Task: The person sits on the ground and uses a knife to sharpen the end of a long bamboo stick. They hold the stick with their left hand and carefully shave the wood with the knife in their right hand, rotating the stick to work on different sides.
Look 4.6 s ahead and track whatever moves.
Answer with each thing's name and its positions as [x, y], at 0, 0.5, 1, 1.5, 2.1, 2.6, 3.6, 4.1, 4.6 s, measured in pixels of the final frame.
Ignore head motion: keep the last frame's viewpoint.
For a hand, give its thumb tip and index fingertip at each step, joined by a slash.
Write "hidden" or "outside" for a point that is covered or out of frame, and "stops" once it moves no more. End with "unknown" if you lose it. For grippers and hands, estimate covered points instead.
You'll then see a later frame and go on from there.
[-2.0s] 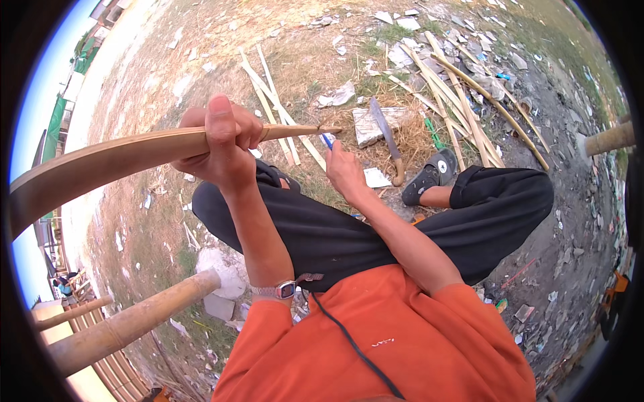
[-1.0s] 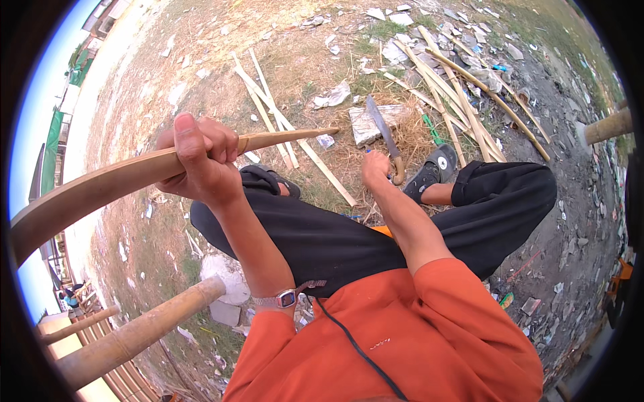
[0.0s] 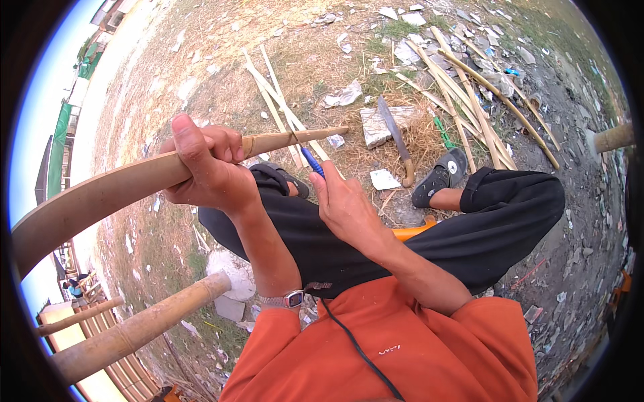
long tapered bamboo stick: [250, 146] [253, 143] [235, 148] [237, 154] [244, 156] [266, 147] [265, 149] [267, 151] [276, 166]
blue utility knife: [311, 161] [307, 155] [295, 160] [328, 152] [313, 165] [306, 156] [310, 178] [311, 166] [350, 179]
left hand: [179, 119]/[207, 160] [185, 112]/[209, 153] [167, 121]/[192, 153] [169, 118]/[199, 140] [175, 121]/[204, 157] [193, 120]/[219, 160] [195, 123]/[220, 162] [204, 137]/[222, 162] [208, 128]/[227, 168]
right hand: [314, 182]/[324, 179] [315, 180]/[324, 181] [301, 178]/[312, 178] [324, 165]/[331, 166] [319, 174]/[327, 184] [316, 173]/[323, 184] [320, 187]/[329, 197] [323, 178]/[330, 187] [348, 169]/[351, 180]

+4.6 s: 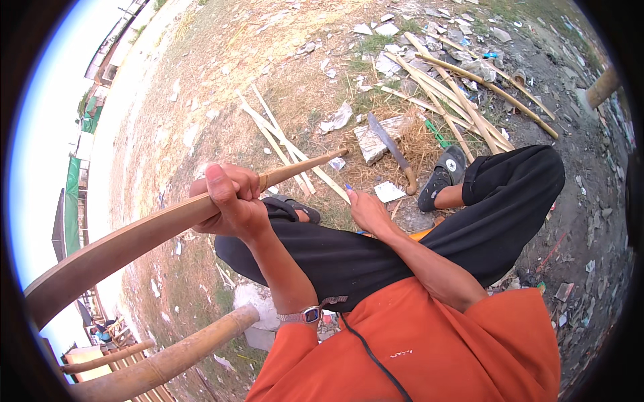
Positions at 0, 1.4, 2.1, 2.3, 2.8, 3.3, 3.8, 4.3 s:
long tapered bamboo stick: [265, 181] [271, 164] [267, 166] [269, 166] [251, 168] [252, 169] [253, 169] [241, 175]
blue utility knife: [349, 189] [321, 180] [306, 169] [320, 167] [315, 162] [324, 160] [338, 157] [308, 155]
left hand: [206, 158]/[226, 188] [206, 147]/[232, 180] [205, 155]/[226, 182] [208, 154]/[230, 184] [188, 155]/[210, 180] [191, 154]/[215, 186] [197, 160]/[218, 188] [186, 174]/[207, 194]
right hand: [345, 179]/[351, 189] [327, 180]/[335, 197] [315, 170]/[322, 192] [325, 168]/[331, 189] [319, 164]/[328, 184] [325, 162]/[336, 185] [337, 163]/[346, 182] [316, 155]/[328, 186]

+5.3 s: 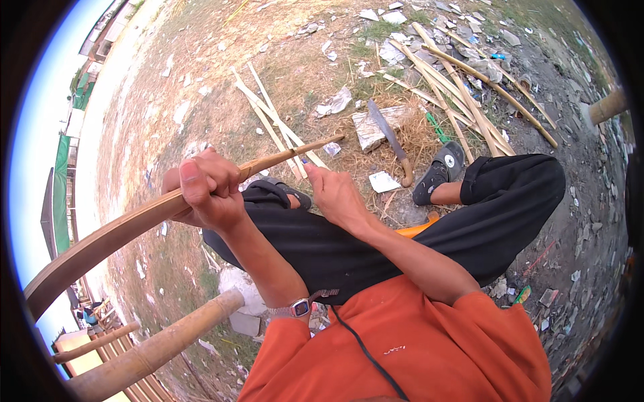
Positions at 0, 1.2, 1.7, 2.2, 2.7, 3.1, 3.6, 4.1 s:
long tapered bamboo stick: [245, 171] [235, 165] [224, 166] [232, 171] [224, 170] [229, 176] [228, 169] [213, 160]
blue utility knife: [304, 164] [327, 152] [338, 132] [307, 151] [328, 147] [326, 155] [354, 179] [350, 186]
left hand: [185, 160]/[205, 187] [162, 144]/[189, 177] [155, 157]/[181, 182] [167, 173]/[188, 196] [162, 161]/[183, 186] [168, 150]/[188, 178] [166, 151]/[188, 179] [159, 154]/[178, 174]
right hand: [310, 165]/[315, 181] [326, 152]/[333, 172] [345, 140]/[351, 162] [316, 157]/[325, 173] [331, 153]/[341, 166] [328, 146]/[338, 160] [360, 177]/[373, 178] [403, 161]/[413, 156]

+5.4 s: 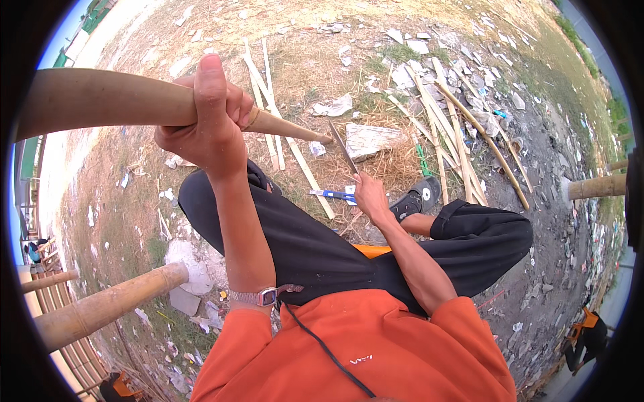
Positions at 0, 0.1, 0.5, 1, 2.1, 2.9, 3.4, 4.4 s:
long tapered bamboo stick: [256, 120] [255, 119] [246, 118] [247, 113] [236, 118] [240, 119] [236, 123] [268, 121]
wooden-handled machete: [346, 156] [340, 130] [336, 128] [337, 149] [323, 140] stops
left hand: [211, 51]/[218, 98] [210, 55]/[217, 104] [194, 58]/[205, 105] [190, 54]/[199, 99] [172, 74]/[181, 113] [177, 72]/[184, 112] [178, 69]/[184, 119] [211, 62]/[216, 114]
right hand: [355, 175]/[359, 179] [351, 171]/[355, 177] [344, 171]/[346, 176] [342, 167]/[346, 171] [333, 170]/[335, 175] [330, 162]/[332, 167] [333, 159]/[334, 165] [331, 168]/[334, 174]

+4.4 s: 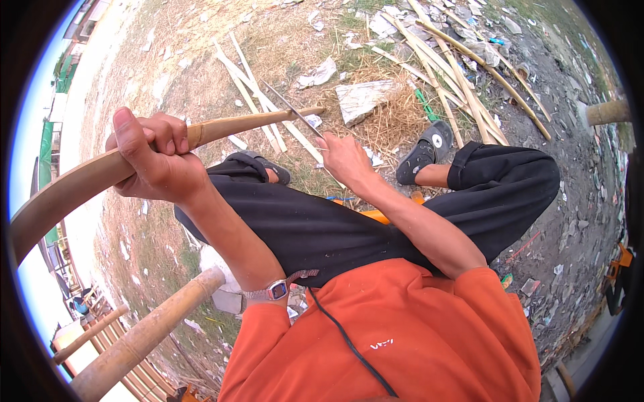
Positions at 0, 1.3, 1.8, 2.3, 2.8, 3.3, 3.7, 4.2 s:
long tapered bamboo stick: [196, 135] [182, 133] [169, 142] [165, 147] [184, 149] [191, 151] stops
blue utility knife: [334, 164] [334, 164] [334, 164] [338, 153] [256, 148] [262, 153] [313, 152] [263, 140]
wooden-handled machete: [300, 116] [385, 108] stops
left hand: [121, 113]/[148, 151] [106, 124]/[130, 149] [105, 143]/[131, 161] [110, 139]/[137, 159] [121, 134]/[153, 160] [123, 142]/[156, 166] [121, 134]/[155, 162] [121, 150]/[155, 164]
right hand: [317, 143]/[324, 147] [355, 160]/[350, 147] [354, 170]/[353, 163] [349, 160]/[351, 149] [273, 167]/[271, 148] [277, 168]/[284, 160] [314, 156]/[321, 150] [283, 158]/[288, 138]

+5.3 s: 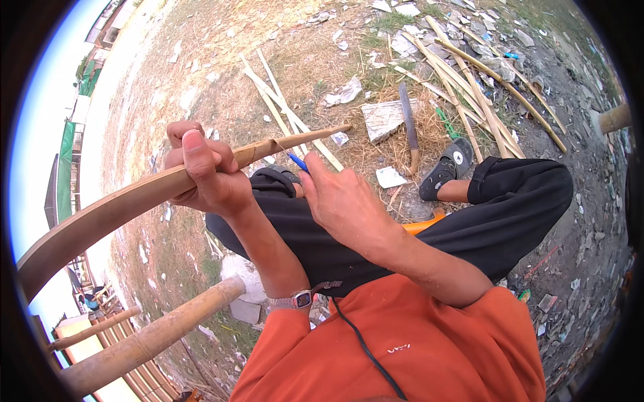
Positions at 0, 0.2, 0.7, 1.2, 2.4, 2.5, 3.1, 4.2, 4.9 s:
long tapered bamboo stick: [243, 156] [245, 161] [226, 167] [221, 171] [249, 140] [246, 138] [238, 147] [224, 167] [241, 162]
blue utility knife: [298, 162] [280, 172] [261, 161] [374, 144] [340, 156] [329, 148] [333, 141] [301, 152] [305, 159]
left hand: [192, 135]/[212, 166] [195, 145]/[213, 174] [174, 142]/[196, 167] [108, 181]/[135, 173] [110, 132]/[135, 160] [109, 133]/[135, 158] [109, 154]/[138, 173] [109, 180]/[149, 194] [109, 186]/[153, 202]
right hand: [302, 182]/[314, 178] [298, 191]/[309, 182] [300, 175]/[309, 165] [370, 152]/[379, 154] [338, 156]/[344, 155] [334, 157]/[339, 156] [333, 149]/[338, 148] [307, 161]/[317, 164] [312, 169]/[322, 167]

